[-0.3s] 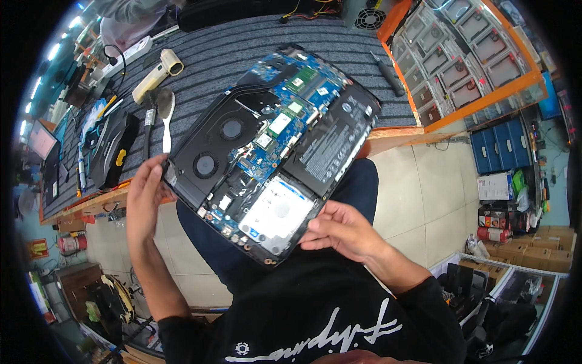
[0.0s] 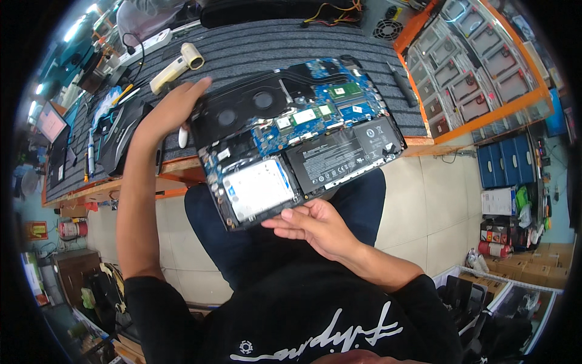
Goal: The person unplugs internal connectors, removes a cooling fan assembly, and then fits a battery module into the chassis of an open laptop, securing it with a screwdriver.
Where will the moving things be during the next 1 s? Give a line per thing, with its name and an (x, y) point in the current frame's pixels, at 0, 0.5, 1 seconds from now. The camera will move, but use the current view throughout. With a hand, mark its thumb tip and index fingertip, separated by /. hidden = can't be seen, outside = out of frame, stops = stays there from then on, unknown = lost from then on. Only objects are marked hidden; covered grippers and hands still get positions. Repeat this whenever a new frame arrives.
black laptop with exposed internals: (293, 138) (304, 115) (305, 115)
left hand: (211, 76)/(204, 99) (251, 49)/(233, 53) (247, 46)/(225, 55)
right hand: (287, 212)/(273, 206) (275, 173)/(261, 177) (284, 182)/(270, 188)

